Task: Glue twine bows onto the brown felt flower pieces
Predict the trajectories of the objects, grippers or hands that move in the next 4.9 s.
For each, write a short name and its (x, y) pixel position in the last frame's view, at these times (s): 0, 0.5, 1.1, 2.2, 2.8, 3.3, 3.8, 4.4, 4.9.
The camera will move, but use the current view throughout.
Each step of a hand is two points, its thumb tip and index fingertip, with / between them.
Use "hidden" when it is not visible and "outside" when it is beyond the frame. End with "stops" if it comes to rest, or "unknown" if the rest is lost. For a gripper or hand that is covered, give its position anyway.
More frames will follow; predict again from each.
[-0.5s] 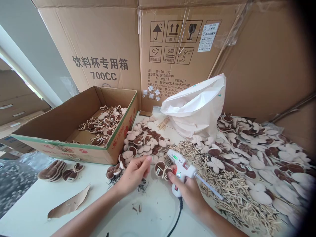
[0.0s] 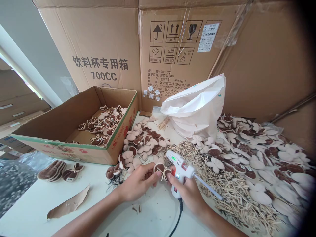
left hand: (161, 171)/(158, 180) (161, 170)/(159, 183) (163, 172)/(159, 185) (155, 161)/(152, 175) (160, 173)/(152, 182) (162, 173)/(158, 186) (157, 177)/(156, 186) (156, 164)/(152, 183) (161, 168)/(162, 184)

